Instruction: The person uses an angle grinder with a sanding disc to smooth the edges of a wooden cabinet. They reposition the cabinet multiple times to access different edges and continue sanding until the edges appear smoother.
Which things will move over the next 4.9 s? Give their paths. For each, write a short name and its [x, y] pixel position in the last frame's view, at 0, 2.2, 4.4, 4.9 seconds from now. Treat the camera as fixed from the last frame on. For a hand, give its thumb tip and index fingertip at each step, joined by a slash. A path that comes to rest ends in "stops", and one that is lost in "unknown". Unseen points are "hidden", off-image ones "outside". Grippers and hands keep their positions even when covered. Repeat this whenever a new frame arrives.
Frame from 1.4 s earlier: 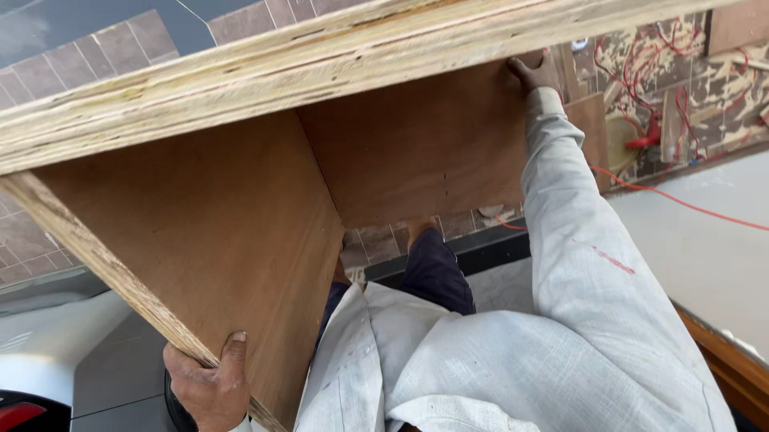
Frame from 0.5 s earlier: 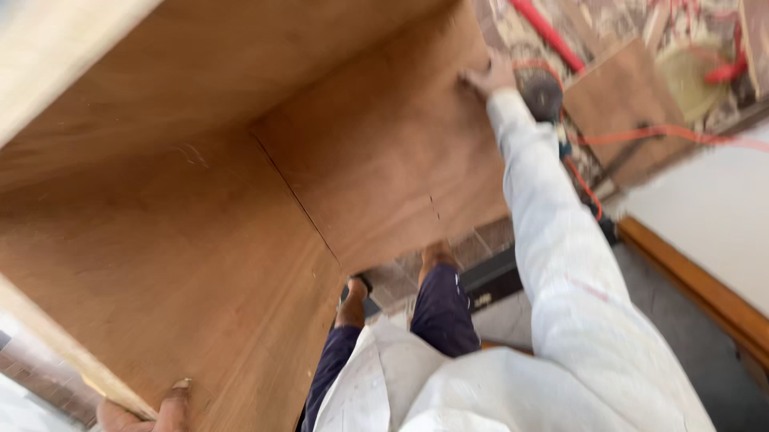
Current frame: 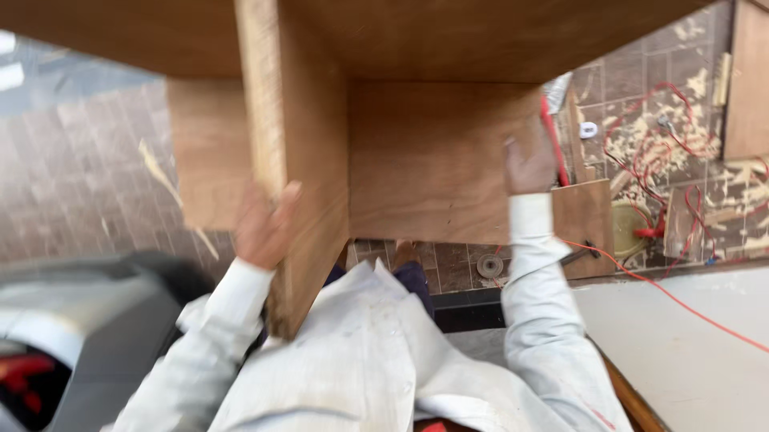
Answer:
plywood cabinet: [342, 120] [359, 215] [331, 137] [331, 137]
blue angle grinder with green disc: [536, 196] [536, 196] [536, 196] [551, 240]
left hand: [295, 189]/[272, 175] [346, 312]/[327, 239] unknown

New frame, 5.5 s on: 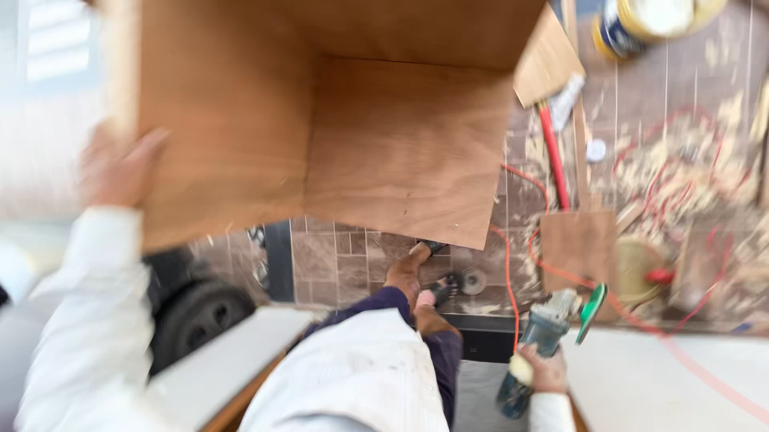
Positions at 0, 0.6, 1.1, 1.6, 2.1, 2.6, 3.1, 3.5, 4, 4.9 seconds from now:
blue angle grinder with green disc: [543, 340] [599, 256] [479, 178] [381, 121] [366, 81] [476, 45] [412, 82] [406, 67] [476, 46] [735, 23]
left hand: [166, 145]/[123, 139] [259, 130]/[228, 119] [269, 145]/[205, 114] [393, 263]/[400, 207] [413, 232]/[353, 192] [431, 204]/[416, 191] [400, 234]/[382, 215] [429, 222]/[396, 182] [481, 201]/[414, 124] [458, 83]/[445, 13]
right hand: [518, 334]/[531, 327] [569, 315]/[572, 264] [467, 259]/[469, 194] [394, 201]/[375, 152] [353, 139]/[341, 99] [452, 80]/[436, 60] [402, 109]/[396, 84] [395, 105]/[385, 87] [461, 84]/[433, 84] [697, 91]/[626, 75]

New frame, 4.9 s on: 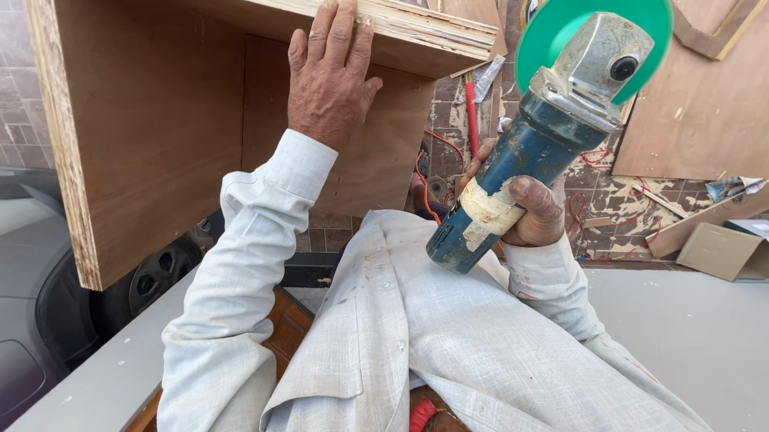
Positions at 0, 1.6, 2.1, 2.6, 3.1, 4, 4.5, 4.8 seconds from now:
blue angle grinder with green disc: [547, 138] [437, 106] [228, 60] [123, 44] [159, 52] [265, 62] [307, 71] [336, 81]
left hand: [381, 85]/[368, 22] [245, 18]/outside [273, 161]/[239, 103] [164, 118]/[131, 64] [192, 133]/[164, 79] [290, 153]/[255, 92] [327, 165]/[289, 99] [347, 180]/[313, 107]
right hand: [514, 186]/[493, 138] [414, 162]/[406, 115] [223, 93]/[214, 83] [107, 43]/[116, 50] [149, 53]/[149, 60] [256, 70]/[244, 76] [300, 84]/[283, 83] [332, 102]/[311, 97]

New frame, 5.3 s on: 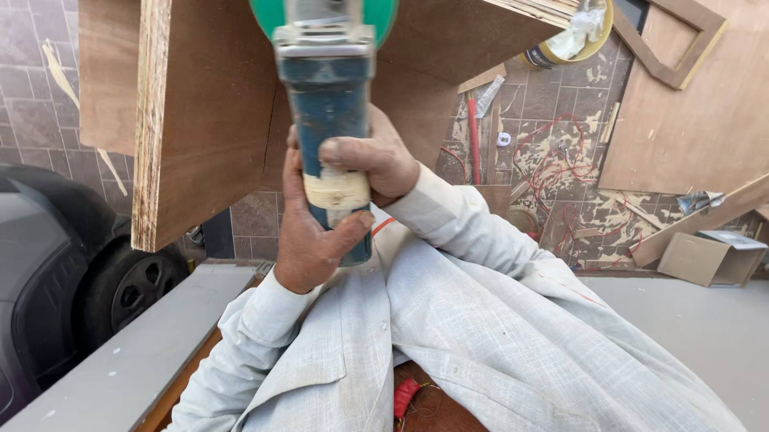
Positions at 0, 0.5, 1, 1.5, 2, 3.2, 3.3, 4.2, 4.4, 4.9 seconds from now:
blue angle grinder with green disc: [329, 110] [369, 78] [417, 67] [329, 59] [358, 74] [402, 47] [368, 37] [187, 38] [186, 40] [274, 51]
left hand: [364, 212]/[307, 137] [385, 161]/[341, 92] [425, 149]/[372, 71] [344, 135]/[304, 74] [369, 160]/[335, 92] [407, 149]/[358, 82] [383, 137]/[334, 76] [218, 81]/[181, 41] [218, 91]/[183, 48] [297, 130]/[260, 76]
right hand: [333, 148]/[304, 118] [369, 81]/[343, 76] [424, 65]/[392, 60] [326, 53]/[306, 52] [356, 79]/[333, 77] [397, 69]/[372, 66] [364, 53]/[337, 60] [160, 3]/[160, 23] [164, 12]/[166, 34] [265, 51]/[251, 57]

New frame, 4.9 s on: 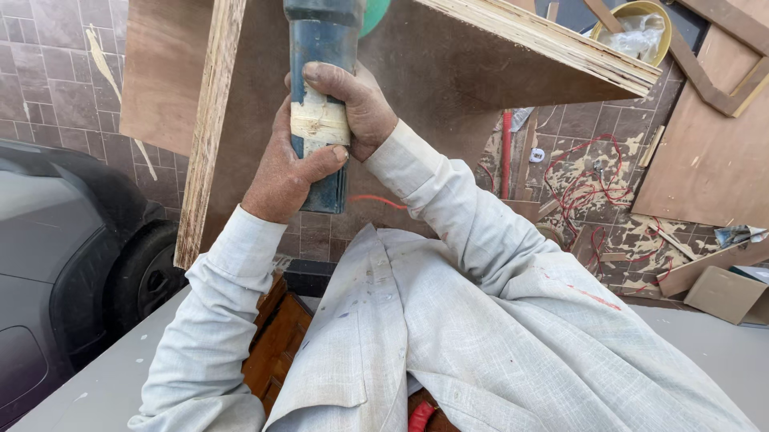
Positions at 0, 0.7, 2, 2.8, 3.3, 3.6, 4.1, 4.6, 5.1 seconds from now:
blue angle grinder with green disc: [324, 70] [411, 95] [362, 78] [487, 127] [345, 92] [399, 108] [507, 148] [392, 114] [483, 134]
left hand: [341, 152]/[305, 89] [411, 190]/[367, 118] [379, 158]/[341, 95] [473, 225]/[429, 142] [365, 177]/[330, 111] [406, 197]/[370, 126] [483, 244]/[443, 156] [400, 204]/[364, 133] [472, 225]/[442, 140]
right hand: [317, 72]/[300, 73] [402, 113]/[377, 105] [357, 73]/[338, 72] [484, 149]/[455, 132] [340, 99]/[322, 92] [397, 117]/[373, 109] [504, 172]/[475, 151] [385, 126]/[365, 113] [484, 150]/[450, 132]

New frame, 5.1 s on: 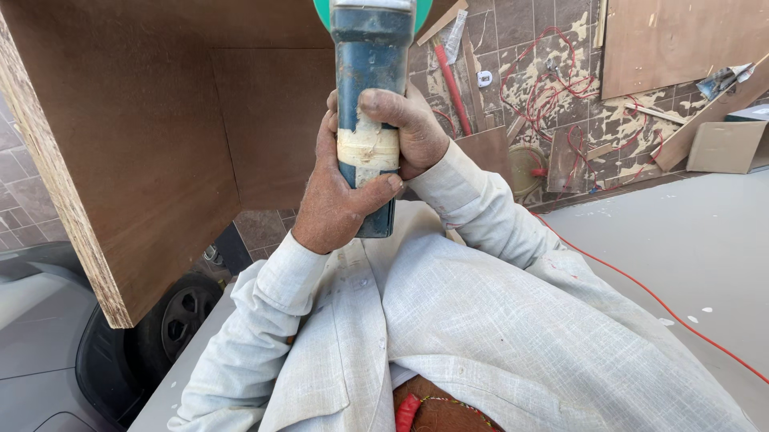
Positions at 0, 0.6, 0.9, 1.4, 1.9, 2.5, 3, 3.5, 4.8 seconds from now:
blue angle grinder with green disc: [370, 84] [344, 60] [272, 71] [215, 93] [353, 91] [220, 65] [124, 104] [234, 71] [474, 78]
left hand: [396, 181]/[343, 106] [376, 151]/[311, 85] [316, 151]/[255, 95] [267, 163]/[215, 111] [384, 193]/[322, 126] [277, 150]/[220, 98] [163, 140]/[119, 95] [287, 158]/[234, 108] unknown
right hand: [369, 102]/[339, 96] [343, 68]/[317, 72] [262, 71]/[246, 71] [199, 94]/[192, 95] [350, 115]/[321, 116] [216, 76]/[206, 83] [83, 73]/[89, 80] [225, 85]/[215, 88] [469, 128]/[437, 93]

